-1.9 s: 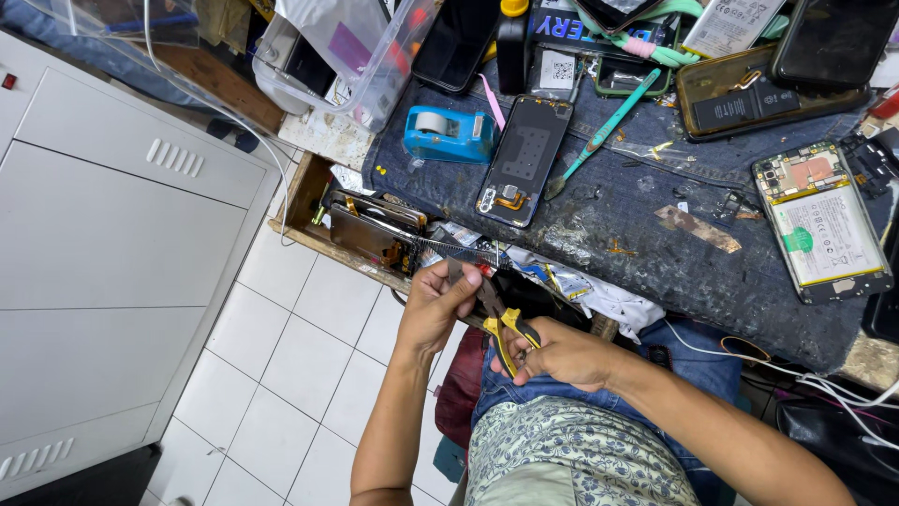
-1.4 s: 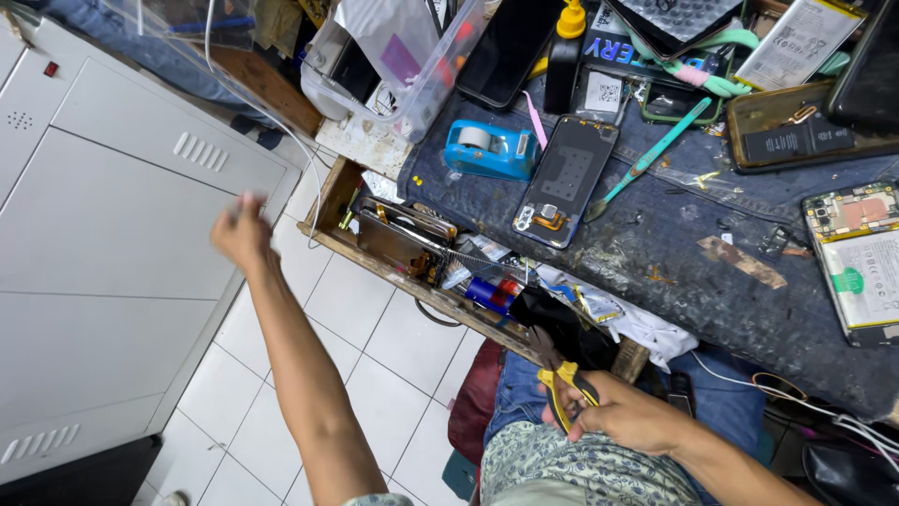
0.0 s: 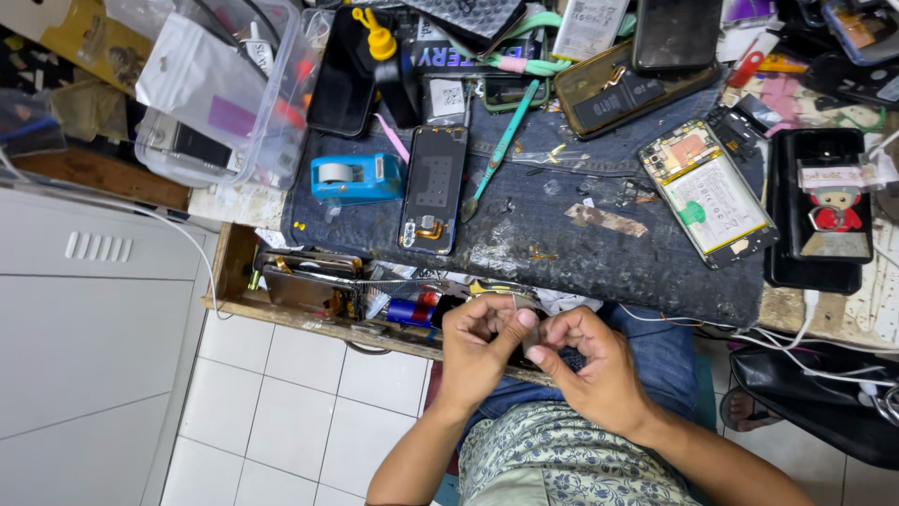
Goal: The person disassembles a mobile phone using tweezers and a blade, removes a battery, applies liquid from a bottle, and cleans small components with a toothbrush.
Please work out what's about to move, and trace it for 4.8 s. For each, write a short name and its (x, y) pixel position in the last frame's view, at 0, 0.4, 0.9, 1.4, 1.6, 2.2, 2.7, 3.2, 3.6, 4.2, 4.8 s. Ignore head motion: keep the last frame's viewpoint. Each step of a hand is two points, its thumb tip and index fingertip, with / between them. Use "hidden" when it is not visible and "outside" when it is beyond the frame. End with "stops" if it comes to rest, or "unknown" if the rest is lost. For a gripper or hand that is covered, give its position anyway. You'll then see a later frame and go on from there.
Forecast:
flat metal blade: (531, 332) (616, 291) (643, 259) (637, 262) (643, 261) (602, 263) (606, 263) (604, 265) (600, 267) (590, 302) (574, 290)
tiny gold flex cable component: (541, 254) (541, 254) (547, 259) (554, 263) (556, 266) (550, 271) (546, 271) stops
left hand: (528, 316)/(528, 308) (519, 294)/(519, 277) (543, 258)/(540, 243) (547, 295)/(553, 267) (549, 292)/(554, 268) (546, 296)/(558, 273) (543, 296)/(556, 273) (543, 295)/(556, 274) (541, 295)/(556, 273) (545, 294)/(555, 270) (545, 295)/(561, 267)
right hand: (536, 353)/(550, 343) (637, 303)/(617, 279) (624, 266)/(629, 250) (621, 269)/(627, 252) (626, 265)/(637, 240) (591, 270)/(600, 257) (586, 267)/(598, 258) (583, 268)/(595, 259) (582, 268)/(595, 262) (578, 302)/(592, 304) (576, 311)/(590, 312)

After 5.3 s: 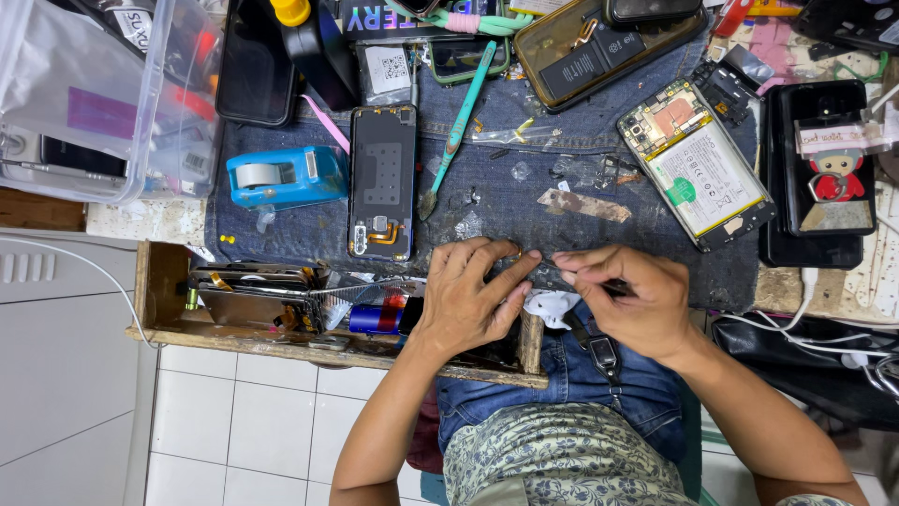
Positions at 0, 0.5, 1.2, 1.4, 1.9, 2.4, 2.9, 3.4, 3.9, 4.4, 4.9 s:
flat metal blade: (596, 280) (600, 248) (600, 244) (599, 244) (606, 242) (608, 236) (621, 245) (592, 250) (591, 251) (599, 254) (608, 257)
left hand: (528, 287)/(539, 255) (527, 287)/(538, 255) (527, 286)/(536, 255) (527, 285)/(536, 254) (528, 284)/(537, 253) (529, 285)/(555, 238) (529, 284)/(531, 252) (523, 286)/(530, 265) (523, 292)/(534, 265) (522, 285)/(534, 263) (525, 279)/(536, 257)
right hand: (572, 272)/(587, 278) (573, 249)/(588, 239) (572, 241)/(594, 232) (573, 239)/(596, 233) (580, 237)/(602, 228) (582, 233)/(605, 226) (590, 239)/(611, 231) (563, 255)/(582, 241) (563, 253)/(583, 241) (630, 269)/(614, 265) (647, 276)/(632, 264)

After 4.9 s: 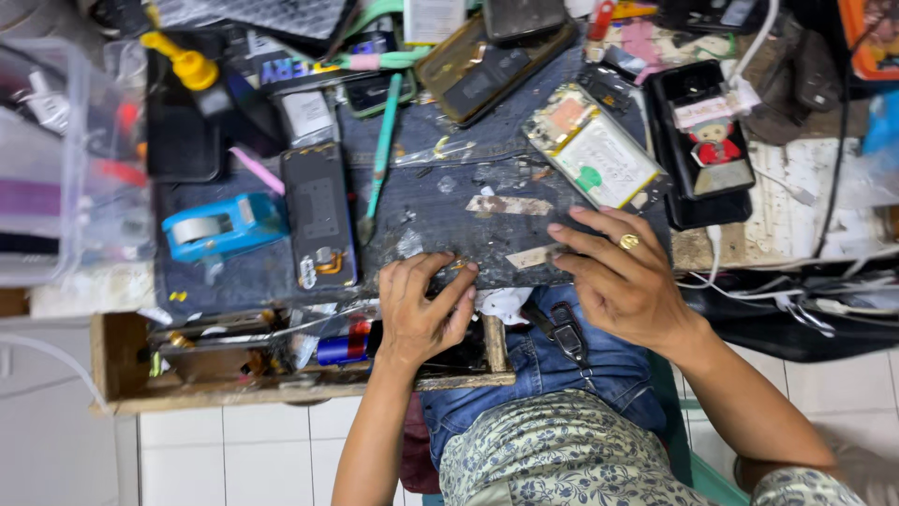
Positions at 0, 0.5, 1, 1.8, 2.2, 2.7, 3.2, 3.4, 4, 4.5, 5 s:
black bottle with yellow nozzle: (233, 110) (233, 110) (233, 110) (233, 110) (233, 110) (233, 110) (244, 132) (500, 253) (558, 223) (549, 217) (422, 161)
left hand: (469, 289)/(473, 267) (460, 296)/(456, 283) (236, 257)/(145, 203) (144, 396)/(92, 380) (176, 398)/(152, 378) (283, 240)/(269, 240) (264, 149)/(206, 122) (482, 286)/(455, 229) (470, 302)/(463, 268) (471, 300)/(463, 269) (465, 301)/(453, 267)
right hand: (577, 268)/(560, 259) (569, 270)/(549, 257) (573, 240)/(562, 236) (574, 238)/(569, 239) (578, 236)/(576, 233) (591, 233)/(590, 234) (587, 240)/(591, 228) (522, 289)/(548, 221) (569, 252)/(533, 242) (554, 260)/(519, 246) (405, 196)/(409, 140)

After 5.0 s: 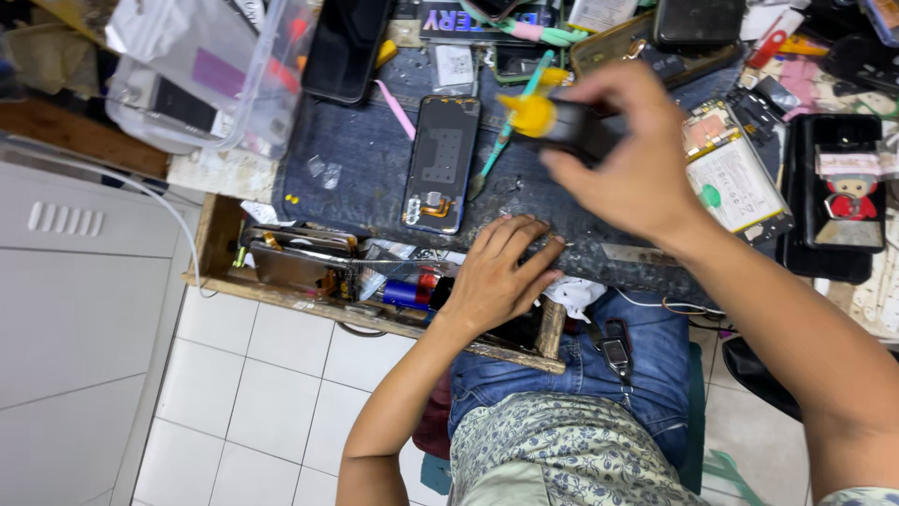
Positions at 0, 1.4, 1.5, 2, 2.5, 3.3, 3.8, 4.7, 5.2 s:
black bottle with yellow nozzle: (573, 129) (346, 150) stops
teal toothbrush: (506, 129) (505, 135) (497, 136) (609, 194) (601, 290) (609, 287) (599, 294) (613, 232) (628, 230)
dark phone back cover: (441, 164) (460, 141) (453, 141) stops
left hand: (558, 276)/(559, 240) (557, 278)/(559, 244) (558, 277)/(560, 243) (555, 275)/(556, 239) (556, 281)/(557, 245) (556, 280)/(555, 249) (558, 279)/(554, 252) (555, 293)/(562, 277) (563, 291)/(551, 251)
right hand: (550, 155)/(583, 101) (532, 113)/(522, 109) (518, 111)/(515, 105) (651, 241)/(627, 194) (613, 327)/(607, 284) (619, 326)/(616, 284) (614, 333)/(607, 289) (577, 290)/(594, 281) (587, 289)/(602, 271)

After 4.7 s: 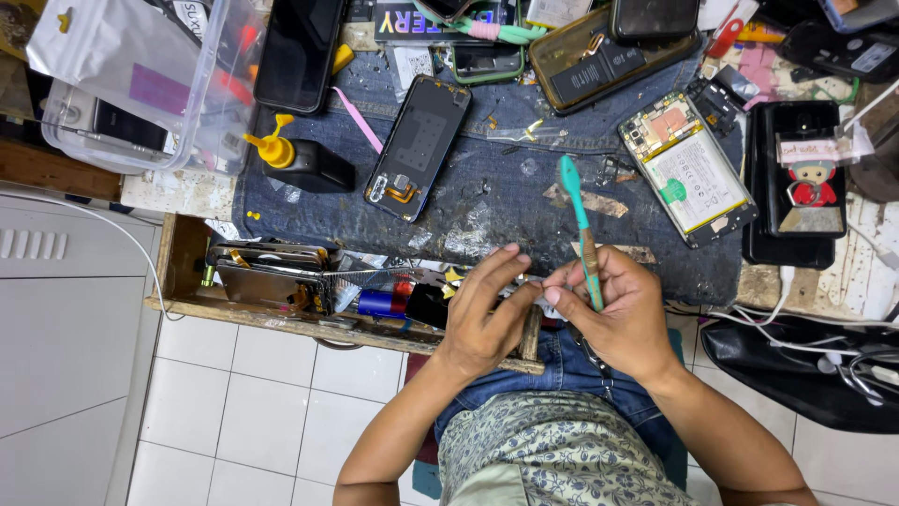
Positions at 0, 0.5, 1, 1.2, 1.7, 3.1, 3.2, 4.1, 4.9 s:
teal toothbrush: (583, 232) (597, 230) (597, 228) (591, 232) (568, 307) (575, 301) (582, 286) (569, 271) (558, 336)
tiny gold flex cable component: (535, 285) (523, 286) (519, 293) (515, 295) (489, 278) (501, 294) (513, 302) (525, 312) (490, 297)
left hand: (531, 296)/(535, 281) (539, 295)/(524, 255) (540, 301)/(520, 254) (540, 299)/(521, 254) (507, 276)/(489, 240) (525, 295)/(508, 253) (537, 306)/(523, 262) (542, 316)/(534, 272) (498, 299)/(471, 248)
right hand: (554, 291)/(570, 282) (563, 291)/(576, 271) (565, 299)/(577, 275) (564, 295)/(574, 275) (586, 328)/(574, 322) (600, 327)/(590, 322) (593, 313)/(580, 303) (561, 320)/(556, 312) (577, 354)/(569, 358)

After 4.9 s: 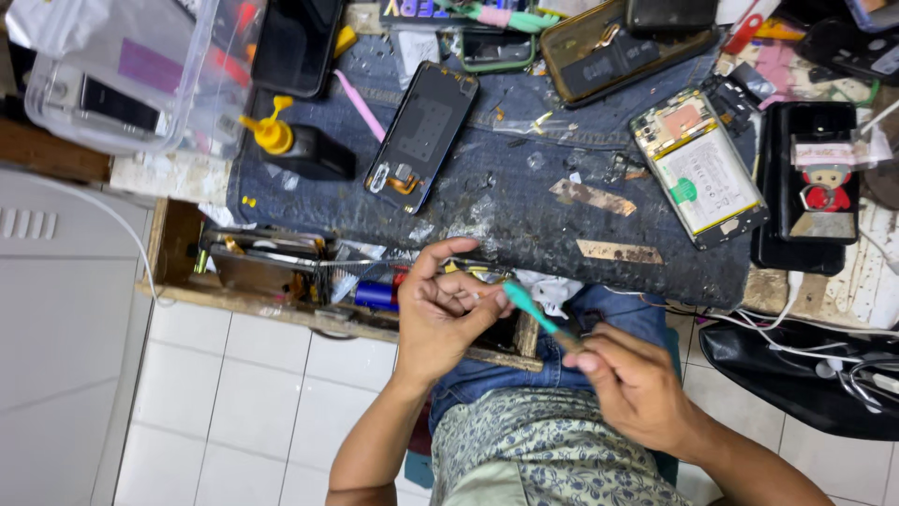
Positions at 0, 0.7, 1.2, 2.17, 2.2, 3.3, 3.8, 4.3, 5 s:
teal toothbrush: (560, 335) (550, 176) (556, 157) stops
opened phone with exposed white battery: (698, 166) (698, 166) (702, 166) (553, 279) (548, 280) (541, 332) (536, 323) (570, 314) (563, 320)
tiny gold flex cable component: (492, 292) hidden hidden hidden hidden hidden hidden hidden (549, 307)
left hand: (499, 295)/(473, 241) (476, 295)/(442, 251) (485, 291)/(476, 272) (540, 332)/(535, 295) (542, 330)/(537, 296) (558, 359)/(556, 343) (549, 351)/(545, 339) (513, 326)/(498, 295) (538, 324)/(525, 273)
right hand: (579, 354)/(570, 357) (555, 189)/(561, 165) (702, 188)/(770, 128) (568, 308)/(574, 274) (561, 308)/(567, 273) (569, 318)/(565, 305) (586, 309)/(586, 284) (588, 297)/(584, 253) (548, 327)/(552, 313)

